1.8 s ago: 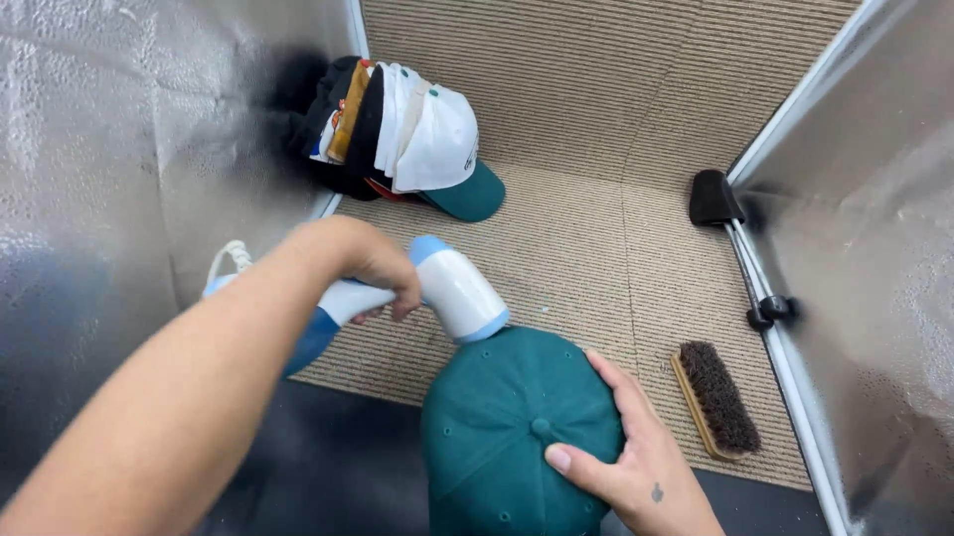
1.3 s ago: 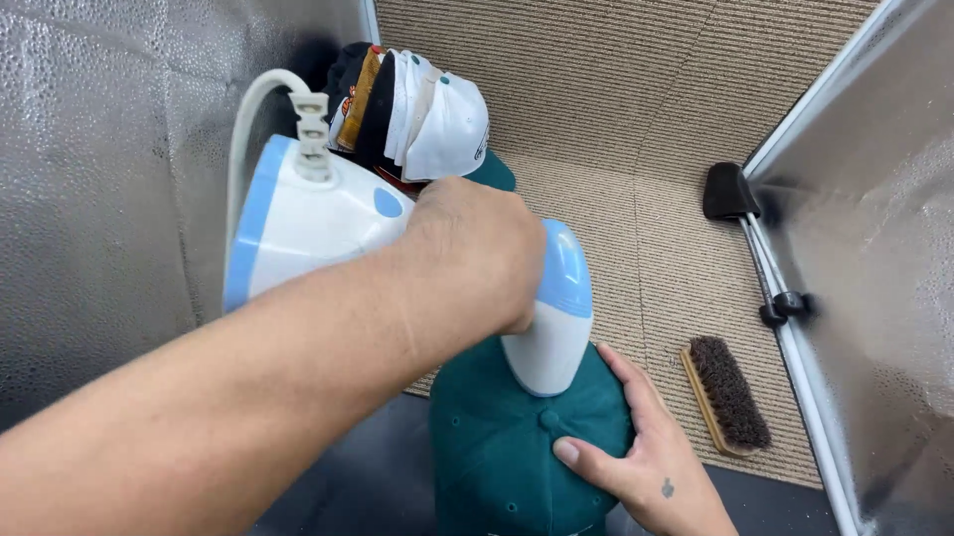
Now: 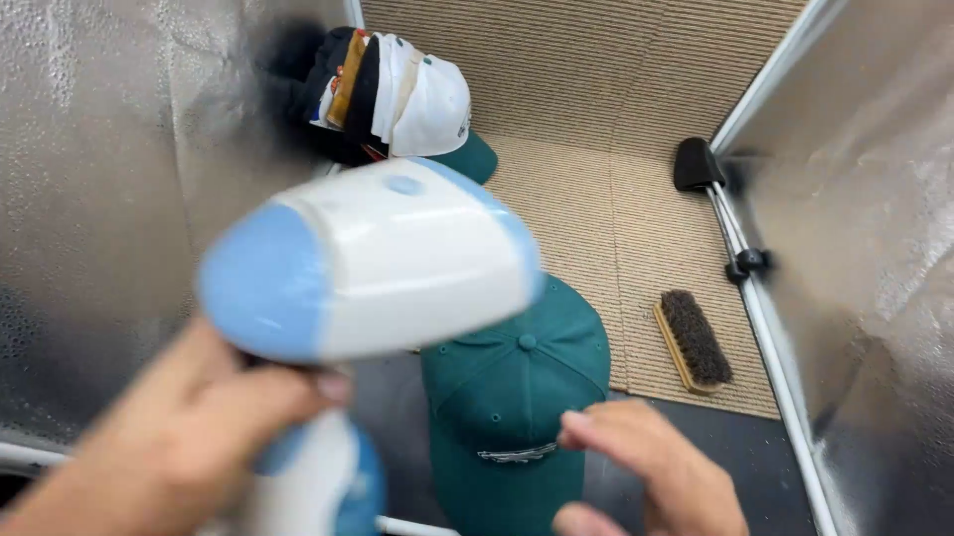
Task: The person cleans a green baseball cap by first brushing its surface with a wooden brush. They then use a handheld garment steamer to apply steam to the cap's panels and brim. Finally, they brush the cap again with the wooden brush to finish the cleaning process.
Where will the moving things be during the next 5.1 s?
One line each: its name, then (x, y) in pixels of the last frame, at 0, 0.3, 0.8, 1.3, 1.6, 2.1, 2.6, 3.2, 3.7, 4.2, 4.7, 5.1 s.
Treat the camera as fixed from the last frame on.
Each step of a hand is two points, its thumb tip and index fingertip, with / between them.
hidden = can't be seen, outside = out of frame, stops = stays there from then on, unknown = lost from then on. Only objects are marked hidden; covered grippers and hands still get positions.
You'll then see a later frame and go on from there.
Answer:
white and blue handheld garment steamer: (328, 350) (679, 392) (778, 389) (708, 422) (702, 414) (722, 414) (671, 490) (657, 510) (654, 503) (659, 505) (682, 481) (709, 424)
green baseball cap: (514, 402) (514, 402) (528, 385) (491, 385) (489, 386) (494, 386) (506, 402) (500, 407) (497, 408) (503, 402) (516, 388) (524, 370)
left hand: (332, 383)/(348, 295) (692, 458)/(583, 298) (541, 388)/(495, 295) (517, 322)/(515, 281) (503, 312)/(506, 276) (501, 306)/(504, 273) (503, 294)/(495, 277) (504, 294)/(496, 276) (502, 295)/(495, 274) (505, 298)/(501, 278) (516, 302)/(512, 276) (514, 306)/(510, 279)
right hand: (553, 505)/(569, 421) (668, 479)/(668, 366) (730, 393)/(709, 352) (664, 445)/(659, 407) (654, 430)/(681, 425) (653, 376)/(657, 343) (659, 447)/(637, 526) (643, 486)/outside (644, 496)/outside (649, 505)/outside (672, 468)/(668, 493) (651, 350)/(658, 397)

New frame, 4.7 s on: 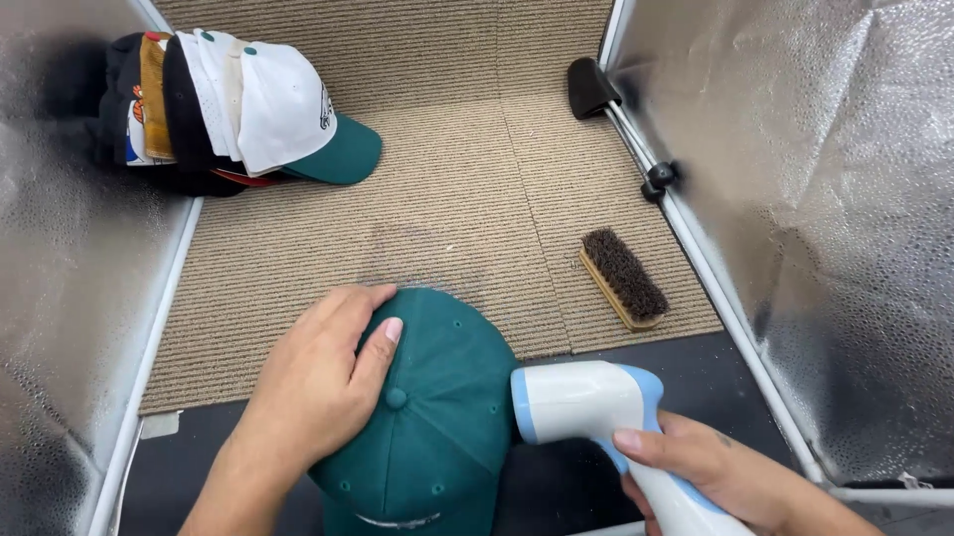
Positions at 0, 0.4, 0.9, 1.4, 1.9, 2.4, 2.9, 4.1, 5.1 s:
white and blue handheld garment steamer: (634, 444) (644, 380) (661, 399) (663, 420) (634, 502) (632, 492) (656, 431) (646, 399) (638, 393)
green baseball cap: (417, 424) (423, 407) (435, 414) (428, 425) (421, 446) (423, 439) (413, 434) (413, 433) (416, 422)
left hand: (395, 324)/(393, 288) (395, 328)/(393, 292) (409, 336)/(411, 302) (410, 335)/(412, 302) (406, 327)/(409, 299) (382, 310)/(379, 287) (399, 302)/(376, 301) (406, 290)/(398, 283) (408, 291)/(400, 282)
right hand: (619, 437)/(624, 457) (568, 318)/(590, 364) (599, 352)/(631, 412) (598, 358)/(626, 420) (626, 496)/(623, 517) (624, 496)/(617, 501) (612, 442)/(612, 379) (511, 362)/(564, 280) (574, 330)/(585, 350)

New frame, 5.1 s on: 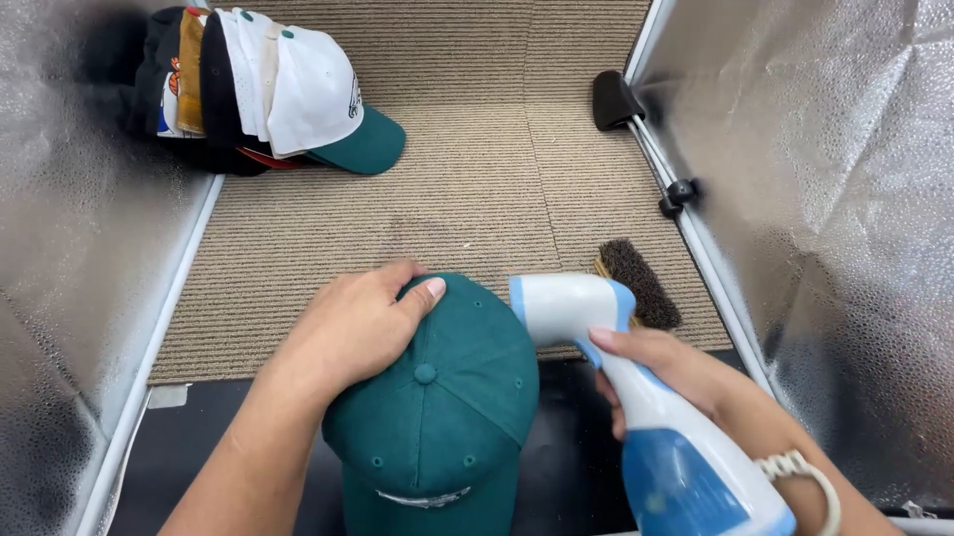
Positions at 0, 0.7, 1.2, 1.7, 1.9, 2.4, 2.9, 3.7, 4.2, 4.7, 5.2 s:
white and blue handheld garment steamer: (648, 402) (671, 447) (672, 475) (670, 509) (679, 486) (688, 505) (689, 455) (657, 445) (643, 362) (679, 370) (694, 428)
green baseball cap: (432, 409) (436, 426) (441, 437) (440, 443) (441, 448) (438, 447) (437, 448) (429, 462) (464, 388) (475, 362) (475, 362)
left hand: (436, 279)/(424, 271) (481, 323)/(454, 303) (487, 329)/(445, 323) (487, 324)/(439, 318) (488, 330)/(438, 329) (489, 324)/(446, 325) (491, 323)/(442, 329) (325, 429)/(289, 356) (361, 406)/(372, 400) (400, 399)/(405, 406) (400, 406)/(386, 387)
right hand: (591, 334)/(598, 356) (661, 451)/(670, 472) (660, 472)/(657, 488) (654, 505)/(651, 525) (639, 451)/(651, 492) (654, 482)/(658, 496) (623, 388)/(645, 437) (612, 379)/(625, 412) (608, 289)/(614, 347) (597, 331)/(638, 263) (652, 454)/(645, 339)

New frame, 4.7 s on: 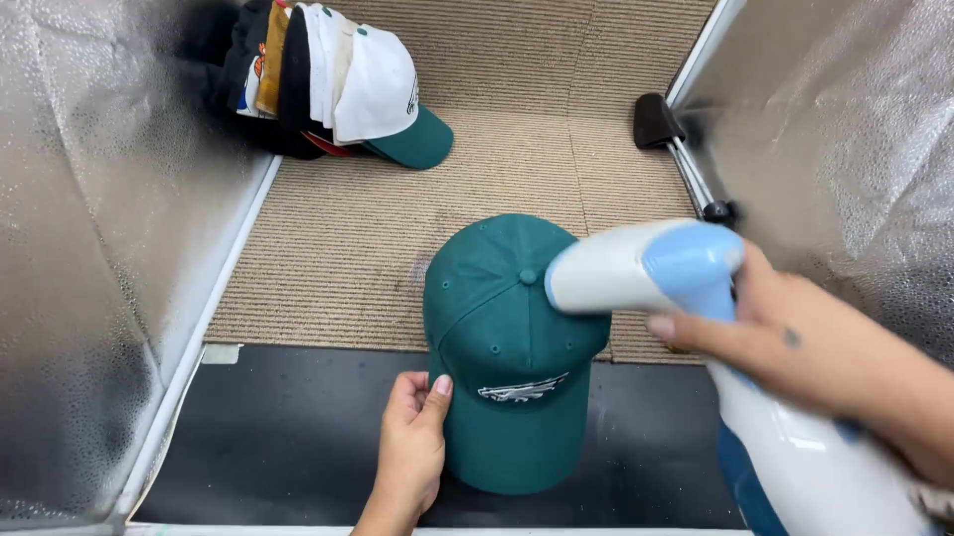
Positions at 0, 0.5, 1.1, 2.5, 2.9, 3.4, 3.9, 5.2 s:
white and blue handheld garment steamer: (730, 365) (744, 417) (406, 444) (388, 352) (457, 347) (430, 405) (431, 440) (311, 366)
green baseball cap: (513, 353) (514, 351) (532, 342) (507, 328) (490, 253) (529, 339) (519, 341) (521, 342)
left hand: (441, 379)/(444, 386) (444, 383)/(429, 366) (435, 478)/(377, 426) (506, 340)/(516, 339) (574, 363)/(585, 343) (457, 450)/(380, 394) (474, 457)/(425, 434) (367, 357)/(356, 349)
right hand: (657, 321)/(692, 266) (703, 438)/(698, 335) outside/(484, 412) (524, 225)/(509, 212) (525, 229)/(508, 212) (519, 220)/(507, 210) stops

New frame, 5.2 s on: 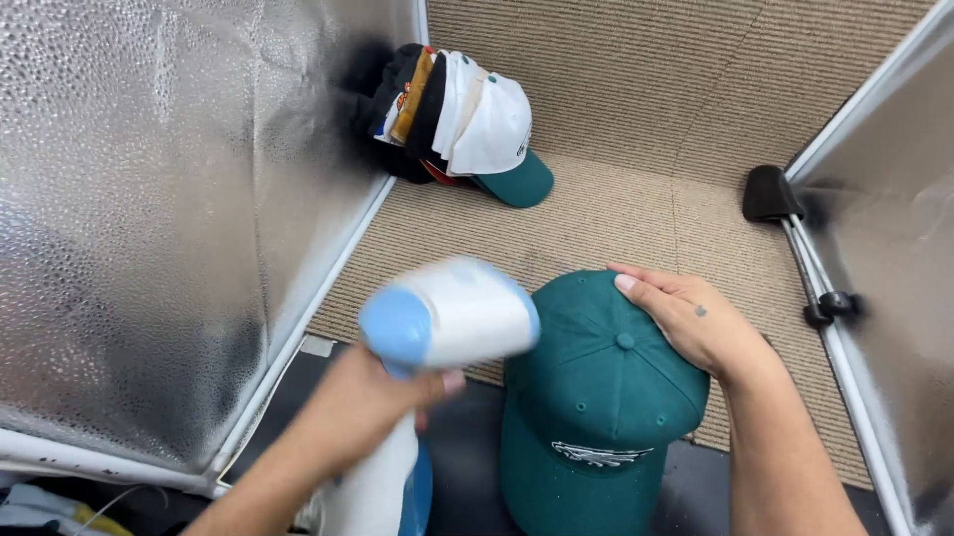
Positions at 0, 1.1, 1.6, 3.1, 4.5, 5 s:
white and blue handheld garment steamer: (405, 380) (346, 215) stops
green baseball cap: (599, 399) (593, 403) (587, 403) (586, 395) (579, 446) (576, 450)
wooden brush with dark bristles: (793, 389) (793, 389) (769, 385) (650, 249) (653, 338) (709, 403)
left hand: (459, 383)/(447, 372) (484, 408)/(445, 363) (510, 433)/(503, 413) (514, 443)/(501, 427) (500, 469)/(494, 465) (501, 467)/(496, 465)
right hand: (622, 281)/(605, 268) (638, 274)/(617, 267) (715, 361)/(762, 321) (665, 262)/(645, 233) (678, 321)/(650, 286) (742, 410)/(734, 359)

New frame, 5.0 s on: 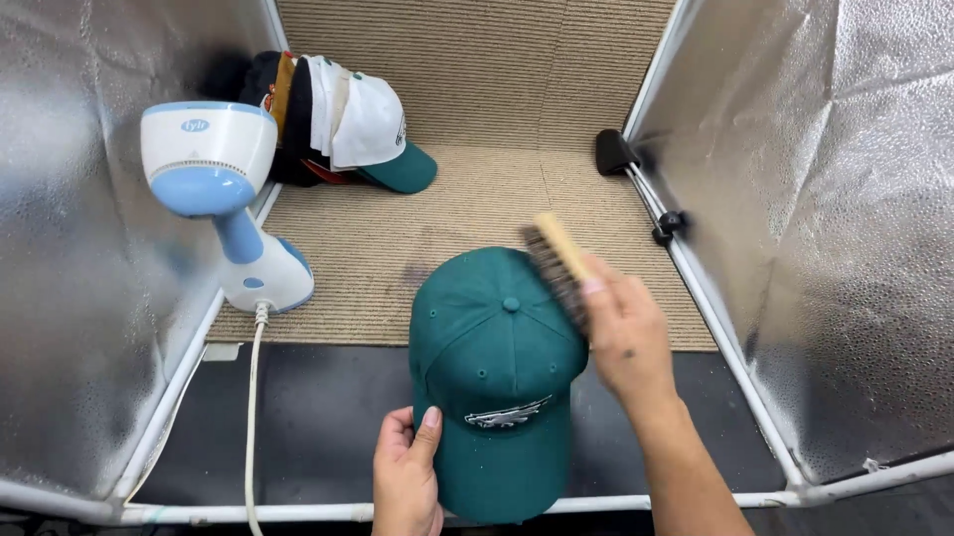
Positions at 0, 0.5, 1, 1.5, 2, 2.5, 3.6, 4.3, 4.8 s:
green baseball cap: (495, 381) (499, 378) (535, 335) (496, 409) (492, 399) (495, 394) (498, 394) (495, 394) (503, 386)
wooden brush with dark bristles: (562, 272) (571, 284) (458, 388) (494, 285) (369, 301) (397, 334) (488, 235) (506, 244) (460, 309)
left hand: (431, 411)/(427, 413) (432, 408)/(431, 411) (468, 428)/(411, 339) (527, 310)/(514, 270) (406, 300)/(376, 261) (417, 332)/(385, 282) (492, 244)/(483, 221) (516, 231)/(507, 231) (450, 314)/(447, 278)
right hand: (595, 284)/(586, 253) (605, 284)/(589, 264) (474, 434)/(524, 409) (543, 339)/(545, 314) (536, 337)/(537, 316) (539, 333)/(540, 314) (550, 345)/(547, 316) (549, 339)/(547, 312) (542, 261)/(555, 275)

